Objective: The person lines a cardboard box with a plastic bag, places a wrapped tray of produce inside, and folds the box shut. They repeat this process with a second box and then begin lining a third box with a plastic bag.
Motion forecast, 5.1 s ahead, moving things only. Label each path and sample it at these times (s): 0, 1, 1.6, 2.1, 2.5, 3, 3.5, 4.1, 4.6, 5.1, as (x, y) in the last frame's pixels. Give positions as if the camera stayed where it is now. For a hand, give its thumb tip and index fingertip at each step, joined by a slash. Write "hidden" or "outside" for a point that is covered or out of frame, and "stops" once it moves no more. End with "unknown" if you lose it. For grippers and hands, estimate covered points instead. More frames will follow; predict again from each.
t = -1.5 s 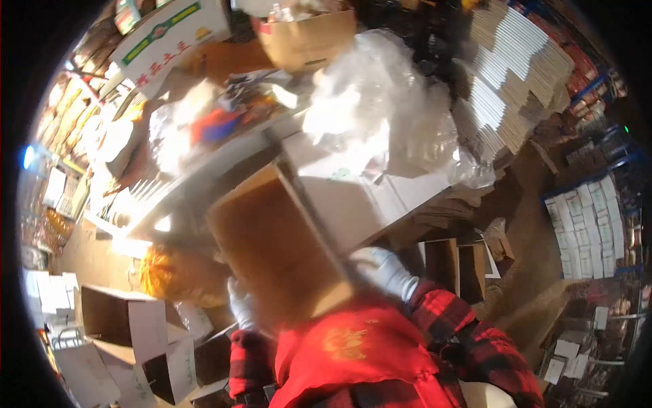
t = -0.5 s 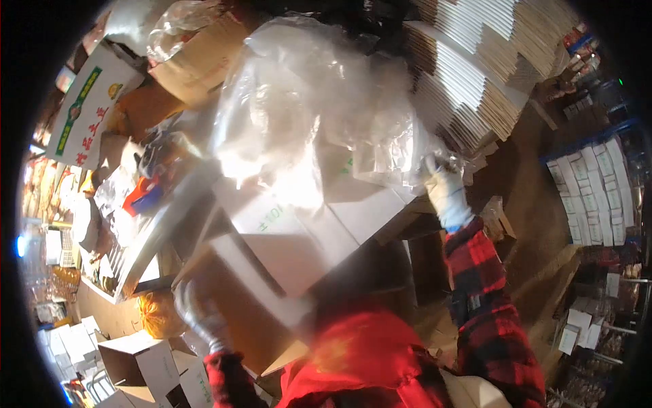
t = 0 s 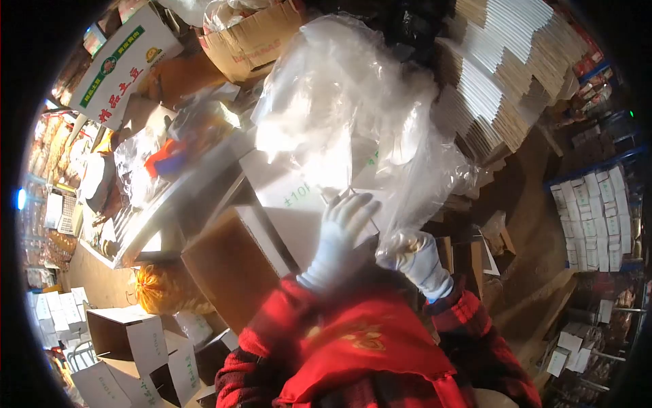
clear plastic bag: (418, 194) (334, 258) (310, 272) (301, 265) (290, 263) (296, 276) (258, 334) (255, 335) (238, 290) (254, 270)
left hand: (370, 234)/(376, 207) (293, 227)/(305, 229) (275, 252)/(259, 237) (254, 250)/(264, 243) (243, 254)/(227, 241) (241, 282)/(239, 267) (217, 355)/(216, 349) (234, 342)/(234, 340) (176, 312)/(180, 309) (218, 301)/(219, 300)
right hand: (379, 255)/(386, 250) (351, 255)/(348, 241) (329, 239)/(328, 239) (335, 237)/(337, 239) (332, 252)/(335, 243) (345, 223)/(337, 226) (307, 314)/(302, 306) (268, 300)/(267, 298) (304, 194)/(299, 198) (285, 207)/(287, 210)

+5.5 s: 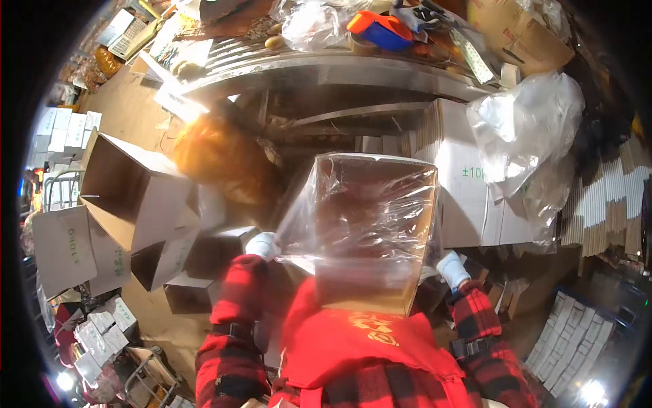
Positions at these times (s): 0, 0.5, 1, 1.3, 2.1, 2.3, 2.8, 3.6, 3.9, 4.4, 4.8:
white cardboard box: (371, 233) (366, 186) (375, 191) (380, 202) (314, 260) (278, 272) outside (239, 402) (239, 402) hidden hidden
clear plastic bag: (362, 216) (355, 184) (396, 186) (422, 184) (326, 212) (273, 235) outside outside outside hidden hidden
left hand: (287, 252)/(286, 248) (320, 252)/(317, 246) (336, 220)/(340, 220) (295, 225)/(296, 224) (238, 282)/(242, 284) (300, 331)/(301, 328) outside outside outside/(231, 406) (423, 325)/(434, 315) (473, 243)/(496, 231)
right hand: (428, 256)/(424, 254) (403, 261)/(402, 260) (428, 228)/(434, 227) (455, 226)/(456, 229) (414, 220)/(410, 206) (340, 264)/(337, 259) (189, 395)/(190, 393) (217, 405)/(210, 405) (309, 378)/(302, 374) (419, 352)/(416, 348) (402, 332)/(400, 333)

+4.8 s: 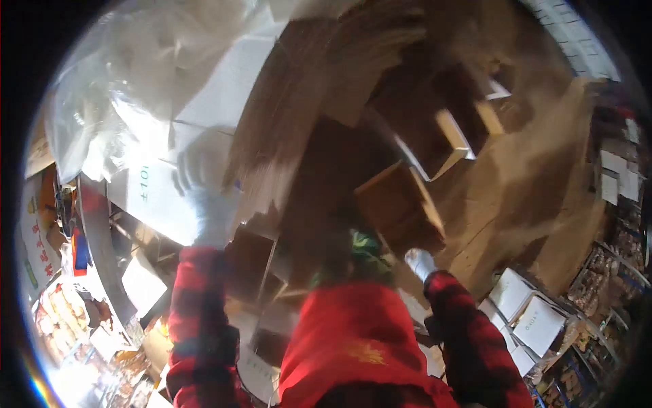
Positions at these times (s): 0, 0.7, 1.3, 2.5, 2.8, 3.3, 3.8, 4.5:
white cardboard box: (399, 209) (399, 234) (113, 358) (179, 282) (152, 282) (151, 300) stops
clear plastic bag: hidden hidden hidden outside outside hidden (48, 221) (100, 307)
left hand: (235, 180)/(205, 147) (242, 179)/(212, 152) (153, 376)/(146, 360) (179, 336)/(165, 336) (129, 320)/(118, 320) (85, 131)/(85, 114) (56, 227)/(65, 223) (108, 344)/(108, 334)
right hand: (406, 256)/(406, 257) (425, 258)/(428, 254) outside outside unknown

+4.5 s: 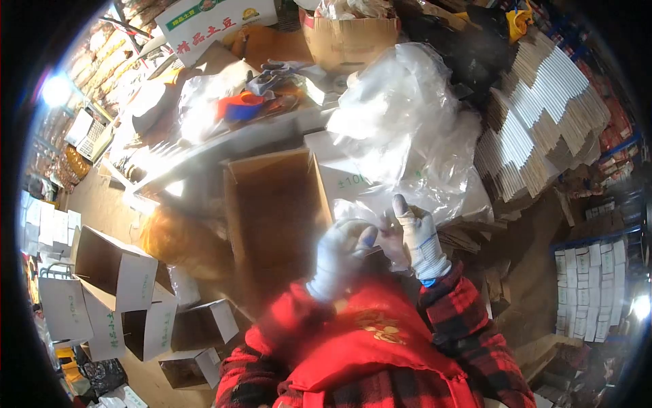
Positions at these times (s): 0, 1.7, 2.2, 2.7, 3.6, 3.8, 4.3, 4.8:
white cardboard box: (277, 224) (277, 224) (277, 224) (277, 224) (277, 224) (277, 224) (252, 230) (271, 234)
clear plastic bag: (382, 219) (344, 238) (289, 275) (259, 261) (256, 215) (256, 223) (261, 233) (280, 235)
left hand: (372, 233)/(370, 229) (298, 239)/(300, 232) (236, 286)/(236, 279) (214, 281)/(213, 278) (210, 228)/(217, 228) (212, 258)/(217, 256) (235, 318)/(239, 313) (243, 281)/(246, 280)
right hand: (393, 210)/(389, 211) (381, 235)/(374, 228) (340, 278)/(343, 278) (301, 226)/(299, 223) (304, 197)/(304, 204) (329, 226)/(329, 230) (336, 289)/(337, 295) (312, 263)/(315, 270)

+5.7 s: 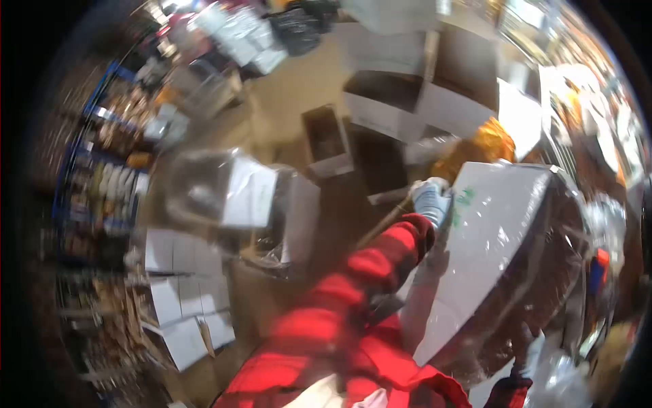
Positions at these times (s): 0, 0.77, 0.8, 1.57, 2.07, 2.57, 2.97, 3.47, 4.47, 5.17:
white cardboard box: (494, 265) (121, 238) (122, 249) (197, 244) (200, 226) (198, 214) hidden hidden hidden hidden
clear plastic bag: (530, 275) (124, 236) (126, 246) (199, 243) (204, 225) (195, 212) hidden hidden hidden hidden
white cardboard box: hidden hidden hidden hidden hidden hidden hidden outside (386, 398) (528, 386)
left hand: (436, 201)/(429, 199) (130, 305)/(130, 295) (132, 314)/(133, 304) (197, 294)/(197, 291) (195, 255)/(198, 254) (163, 210)/(153, 208) (393, 274)/(406, 264) (456, 395)/(462, 403) (459, 396)/(470, 407) (461, 355)/(466, 358)
right hand: (527, 332)/(525, 332) (157, 190)/(159, 186) (157, 204)/(158, 199) (217, 202)/(225, 203) (222, 202)/(220, 197) (316, 253)/(316, 249) (416, 361)/(417, 359) (354, 367)/(353, 365) (364, 385)/(363, 382) (426, 394)/(445, 393)

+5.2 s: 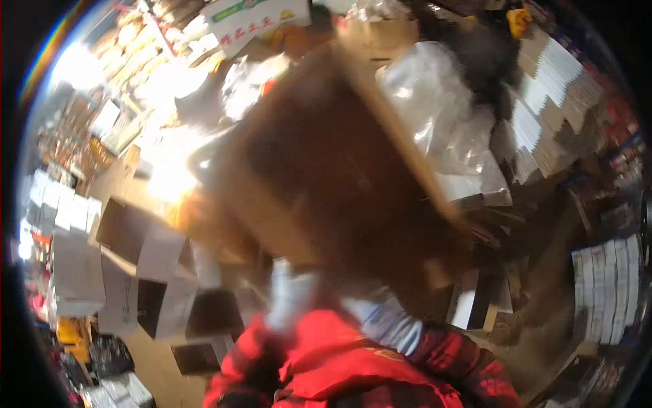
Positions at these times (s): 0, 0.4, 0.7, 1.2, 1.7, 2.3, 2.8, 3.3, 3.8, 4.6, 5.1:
white cardboard box: (336, 178) (284, 209) (324, 186) (332, 180) (314, 199) (333, 142) stops
bundle of clear plastic bags: (469, 148) (469, 148) (469, 148) (469, 148) (466, 158) (492, 131) (534, 171) (520, 66) (521, 152) (478, 147) (476, 157)
left hand: (308, 278)/(315, 268) (248, 237)/(242, 219) (282, 212)/(269, 193) (278, 202)/(267, 173) (270, 211)/(260, 192) (489, 173)/(490, 139) (489, 198)/(494, 201) (482, 5)/outside (495, 120)/(497, 115) (451, 158)/(453, 155) (439, 137)/(436, 136)
right hand: (356, 304)/(353, 282) (342, 235)/(349, 200) (366, 210)/(373, 197) (492, 205)/(496, 210) (508, 195)/(504, 196) (534, 135)/(530, 129) (612, 197)/(606, 188) (622, 146)/(629, 143) (573, 185)/(573, 181) (467, 167)/(460, 164) (488, 193)/(483, 188)

